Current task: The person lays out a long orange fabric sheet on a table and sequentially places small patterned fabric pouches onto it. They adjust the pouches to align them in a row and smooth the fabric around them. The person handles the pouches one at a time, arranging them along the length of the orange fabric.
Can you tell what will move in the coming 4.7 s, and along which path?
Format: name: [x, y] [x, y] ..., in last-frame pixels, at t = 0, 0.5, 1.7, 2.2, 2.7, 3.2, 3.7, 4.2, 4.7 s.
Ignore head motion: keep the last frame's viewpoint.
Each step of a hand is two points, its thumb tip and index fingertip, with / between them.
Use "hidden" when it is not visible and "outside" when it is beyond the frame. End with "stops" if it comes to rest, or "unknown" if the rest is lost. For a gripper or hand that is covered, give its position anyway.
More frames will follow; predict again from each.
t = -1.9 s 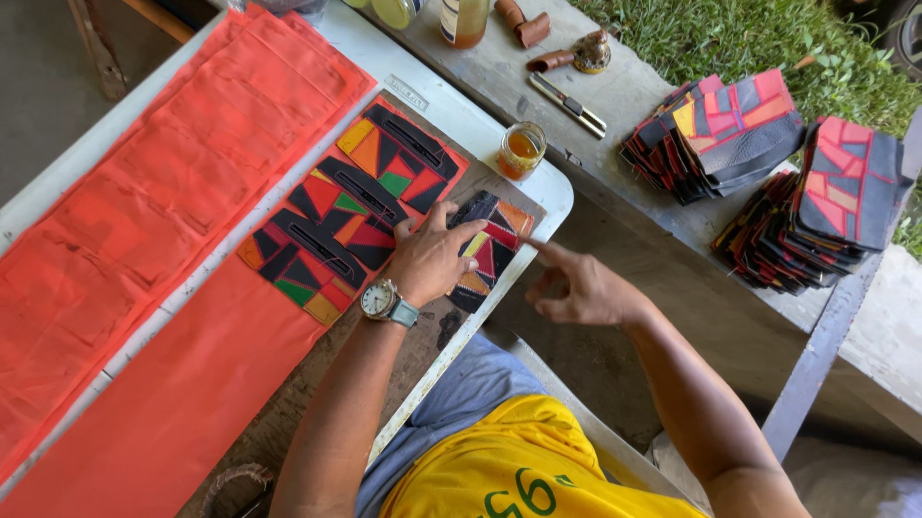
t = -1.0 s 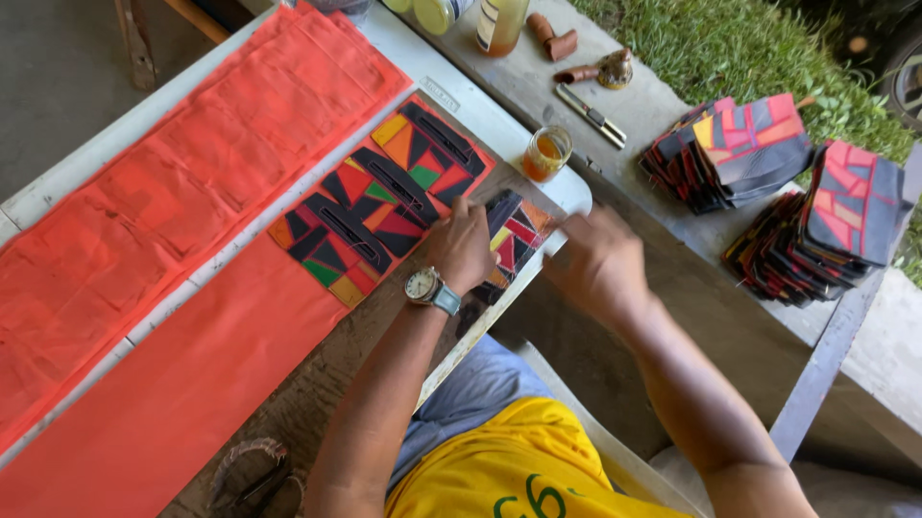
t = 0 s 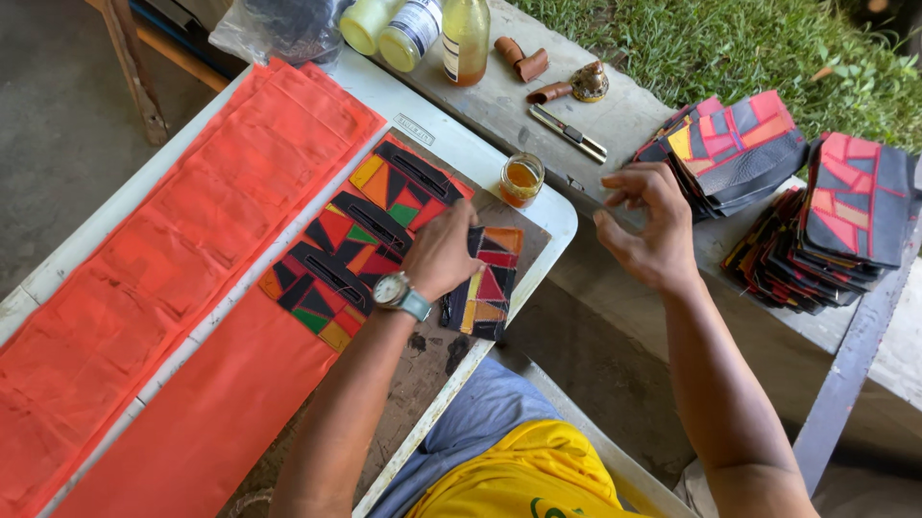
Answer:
patchwork fabric pouch with black zipper: [484, 281] [457, 260] [440, 277] [314, 251] [194, 378] [269, 343] [273, 335] [275, 341] [269, 331]
left hand: [483, 265]/[470, 223] [437, 253]/[413, 254] [427, 250]/[396, 238] [281, 343]/[237, 313] [161, 371]/[112, 355] [257, 319]/[222, 304] [258, 316]/[221, 303] [271, 327]/[190, 313] [267, 321]/[212, 308]
right hand: [600, 216]/[609, 183] [539, 327]/[527, 269] [505, 320]/[482, 275] [366, 263]/[394, 179] [331, 289]/[330, 203] [334, 287]/[326, 212] [319, 312]/[304, 218] [322, 325]/[301, 234] [318, 316]/[296, 228]

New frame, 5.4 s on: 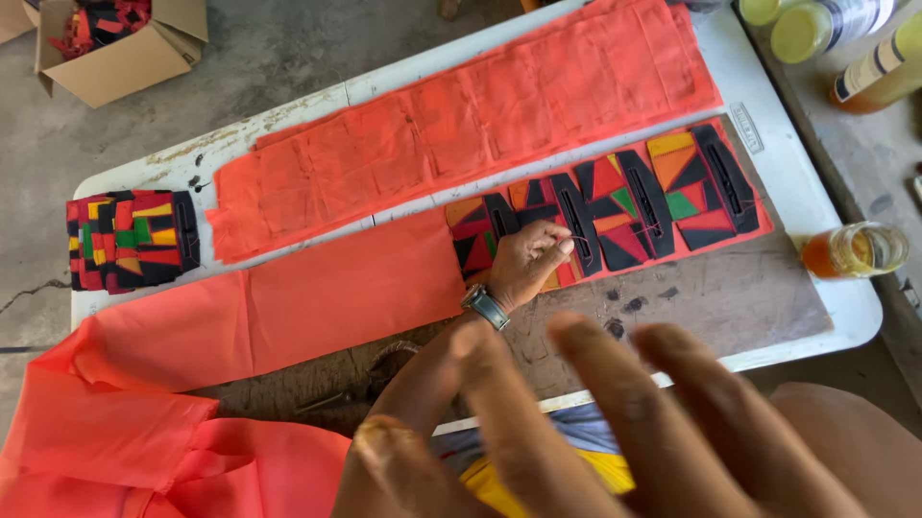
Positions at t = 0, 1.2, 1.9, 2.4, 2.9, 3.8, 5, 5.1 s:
left hand: [567, 239]/[566, 233] [494, 283]/[470, 237] [499, 286]/[475, 241] [445, 301]/[424, 255] [446, 299]/[412, 253] stops
right hand: [602, 382]/[571, 293] [490, 117]/[470, 129] [428, 129]/[414, 161] [432, 173]/[420, 188] [447, 234]/[431, 238] [521, 236]/[498, 235] [480, 104]/[457, 136] [455, 125]/[446, 154]

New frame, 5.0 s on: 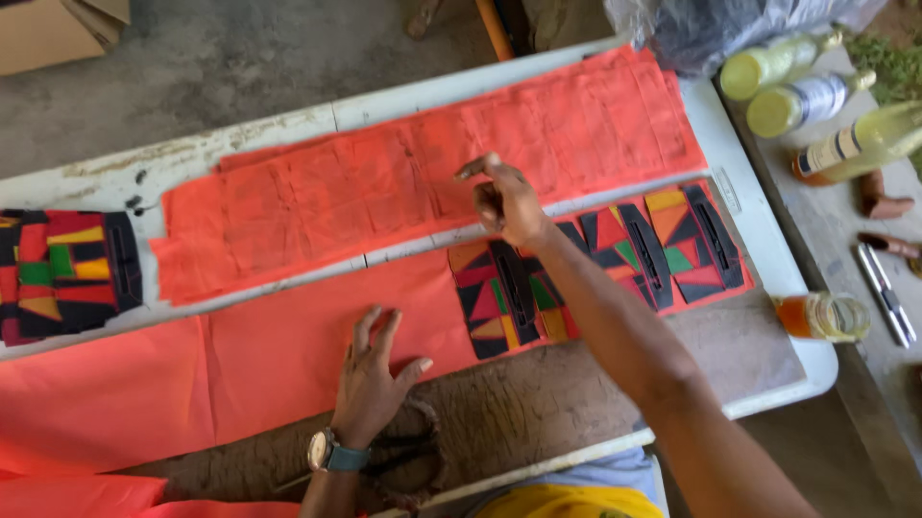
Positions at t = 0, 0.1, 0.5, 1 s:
right hand: [491, 160]/[459, 186] [461, 177]/[442, 202] [412, 195]/[404, 216] [431, 239]/[407, 243]

